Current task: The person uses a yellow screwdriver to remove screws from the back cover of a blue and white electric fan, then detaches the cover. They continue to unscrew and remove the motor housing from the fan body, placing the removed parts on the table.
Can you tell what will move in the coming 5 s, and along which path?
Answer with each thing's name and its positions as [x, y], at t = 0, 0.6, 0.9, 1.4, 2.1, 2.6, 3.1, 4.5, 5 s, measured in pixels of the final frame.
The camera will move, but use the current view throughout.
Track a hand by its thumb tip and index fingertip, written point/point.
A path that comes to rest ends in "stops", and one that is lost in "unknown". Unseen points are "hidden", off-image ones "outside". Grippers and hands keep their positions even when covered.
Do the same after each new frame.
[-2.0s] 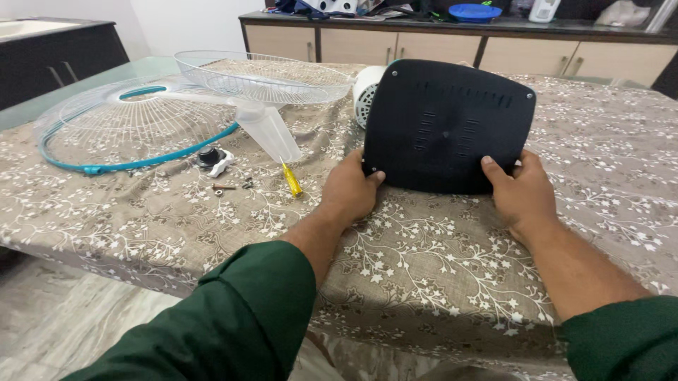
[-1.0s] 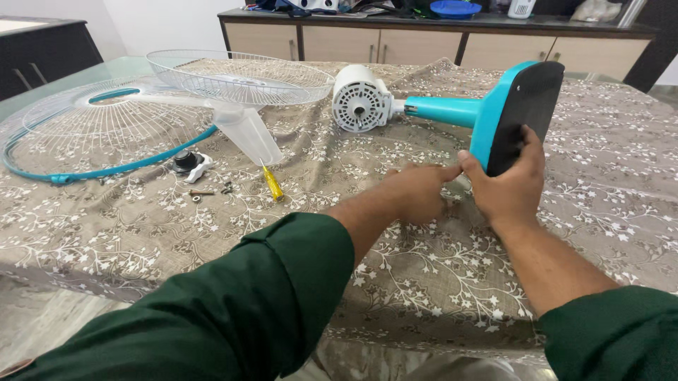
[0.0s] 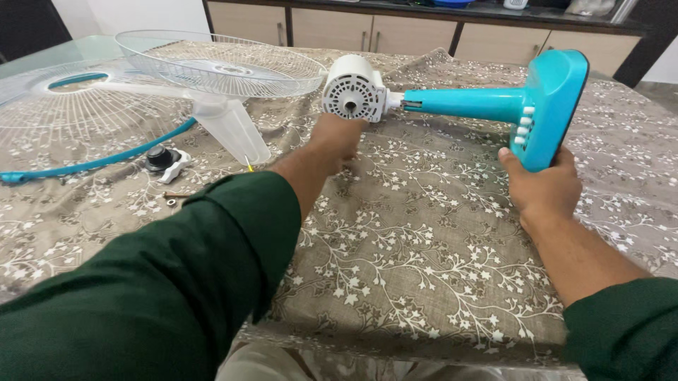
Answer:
blue and white fan body: [471, 105] [478, 104] [492, 104] [489, 104] [505, 135] [513, 146] [473, 166] stops
long metal bolt: [176, 196] [176, 196] [176, 196] [176, 196] [176, 196] [176, 196] [176, 196] [259, 154] [376, 167]
left hand: [366, 122]/[354, 129] [352, 95]/[344, 112] [358, 95]/[354, 114] [354, 98]/[349, 114] [348, 149]/[342, 174] [357, 160]/[361, 189] [265, 195]/[258, 200] [238, 172]/[235, 177] [390, 220]/[386, 211]
right hand: [504, 154]/[544, 148] [509, 156]/[534, 155] [526, 156]/[553, 150] [534, 158]/[578, 156] [590, 200]/[615, 189] [587, 186]/outside [298, 223]/[299, 210] [282, 188]/[274, 207] [398, 201]/[381, 202]

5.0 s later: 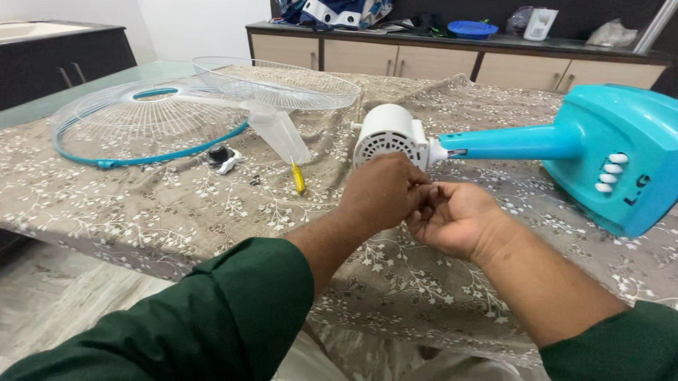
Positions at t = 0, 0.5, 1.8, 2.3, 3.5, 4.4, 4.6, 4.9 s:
blue and white fan body: [519, 143] [527, 138] [491, 135] [493, 135] [492, 142] [507, 141] stops
long metal bolt: [413, 163] [490, 177] hidden hidden hidden hidden [671, 195] [667, 205]
left hand: [431, 192]/[427, 187] [399, 144]/[346, 132] [380, 132]/[362, 120] [378, 132]/[383, 129] [338, 99]/[336, 103] [451, 154]/[457, 170] [433, 149]/[444, 164] [423, 151]/[444, 165]
right hand: [434, 188]/[420, 185] [500, 172]/[488, 171] [485, 130]/[484, 148] [488, 134]/[485, 151] [469, 131]/[464, 153] [631, 167]/outside [622, 181]/[670, 185] [619, 182]/[665, 188]

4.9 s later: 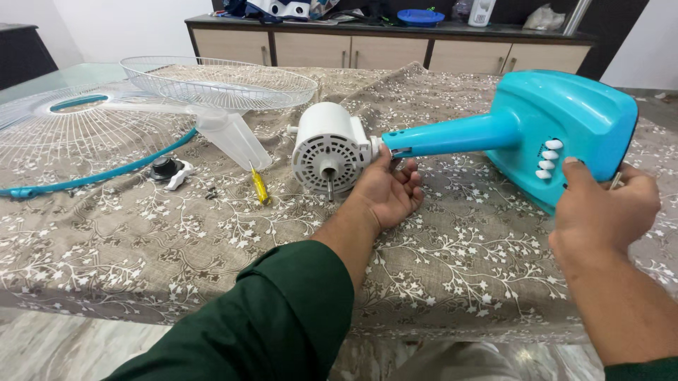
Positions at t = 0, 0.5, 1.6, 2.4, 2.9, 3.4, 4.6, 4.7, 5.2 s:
yellow screwdriver: [260, 185] [260, 185] [260, 185] [260, 185] [260, 185] [260, 185] [258, 221] [263, 220] [391, 160]
long metal bolt: [615, 181] hidden [389, 134] hidden hidden hidden hidden hidden hidden
left hand: [381, 146]/[403, 159] [382, 149]/[409, 164] [381, 142]/[403, 157] [381, 142]/[408, 160] [416, 202]/[419, 192] [363, 231]/[364, 214] [192, 196]/[199, 199] [192, 196]/[200, 199] [217, 176]/[226, 181]
right hand: [572, 163]/[614, 166] [453, 139]/[460, 141] [393, 137]/[395, 130] [437, 160]/[427, 167] [440, 155]/[419, 172] [364, 163]/[339, 192] [249, 241]/[264, 217] [255, 238]/[263, 208] [386, 157]/[375, 162]

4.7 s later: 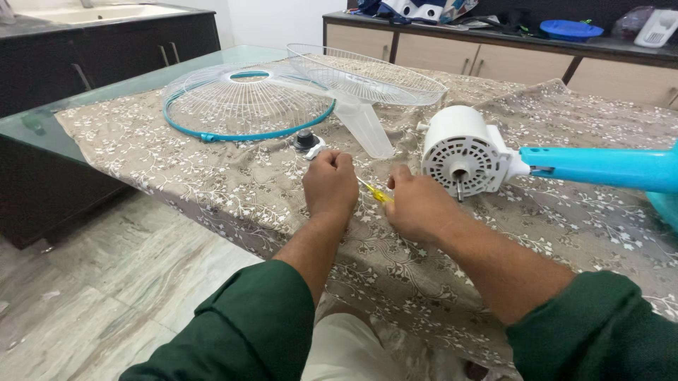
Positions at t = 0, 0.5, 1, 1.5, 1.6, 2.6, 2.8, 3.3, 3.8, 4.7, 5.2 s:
blue and white fan body: [583, 166] [583, 166] [583, 166] [583, 166] [583, 166] [583, 166] [600, 162] [605, 162] stops
yellow screwdriver: [378, 195] [523, 166] [600, 209] [605, 209] [603, 207] [609, 211] [609, 211] [613, 212] [610, 213] stops
left hand: [343, 156]/[344, 161] [370, 143]/[373, 150] [551, 175]/[552, 187] [513, 178]/[520, 178] [519, 178]/[524, 178] [534, 173]/[534, 165] [542, 176]/[545, 172] [559, 173]/[557, 172] [555, 167]/[552, 168] [553, 166]/[549, 167] [546, 164]/[539, 162]
right hand: [384, 203]/[394, 181] [537, 157]/[521, 161] [615, 194]/[614, 199] [618, 189]/[615, 197] [616, 189]/[613, 197] [620, 190]/[615, 195] [621, 191]/[616, 195] [619, 191]/[615, 198] [619, 188]/[613, 197] [614, 189]/[608, 201] [615, 191]/[609, 203]

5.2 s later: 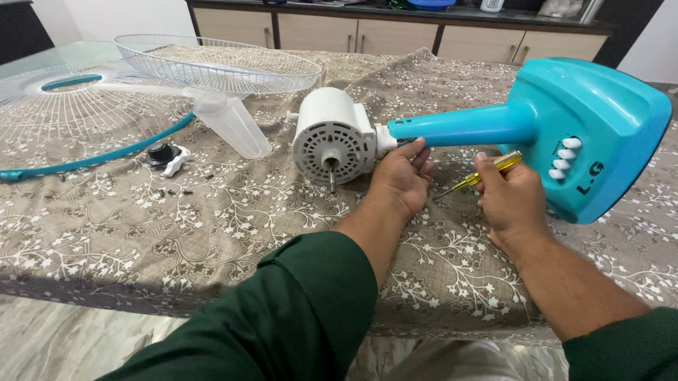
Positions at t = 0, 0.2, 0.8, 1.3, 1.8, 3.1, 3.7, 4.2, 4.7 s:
blue and white fan body: [474, 126] [473, 127] [474, 128] [476, 126] [462, 126] [460, 129] stops
yellow screwdriver: [479, 176] [478, 176] [481, 178] [478, 169] [452, 74] [414, 62] [415, 73] stops
left hand: [422, 141]/[416, 139] [419, 142]/[414, 140] [406, 146]/[408, 146] [411, 145]/[416, 146] stops
right hand: [479, 159]/[477, 171] [479, 158]/[477, 170] [480, 160]/[477, 173] [468, 155]/[492, 144] [435, 77]/[474, 42] [408, 68]/[417, 23] [409, 82]/[416, 30] [398, 84]/[407, 36] [406, 74]/[409, 37]

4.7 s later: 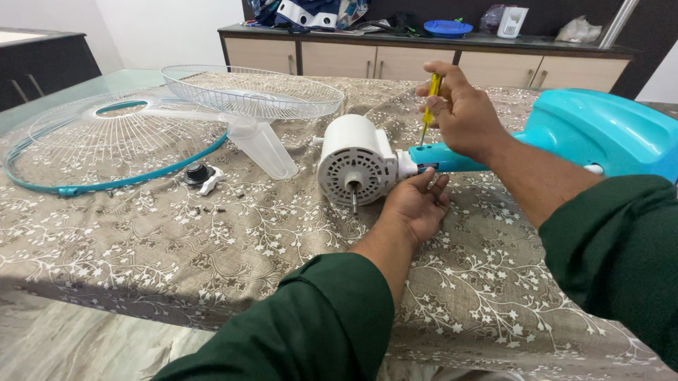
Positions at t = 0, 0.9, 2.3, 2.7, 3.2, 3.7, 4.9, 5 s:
right hand: [424, 103]/[428, 70] [425, 101]/[436, 70] [428, 89]/[425, 67] [425, 91]/[426, 67] [423, 94]/[427, 70] [420, 92]/[422, 73] [424, 100]/[429, 79] [429, 93]/[430, 73]

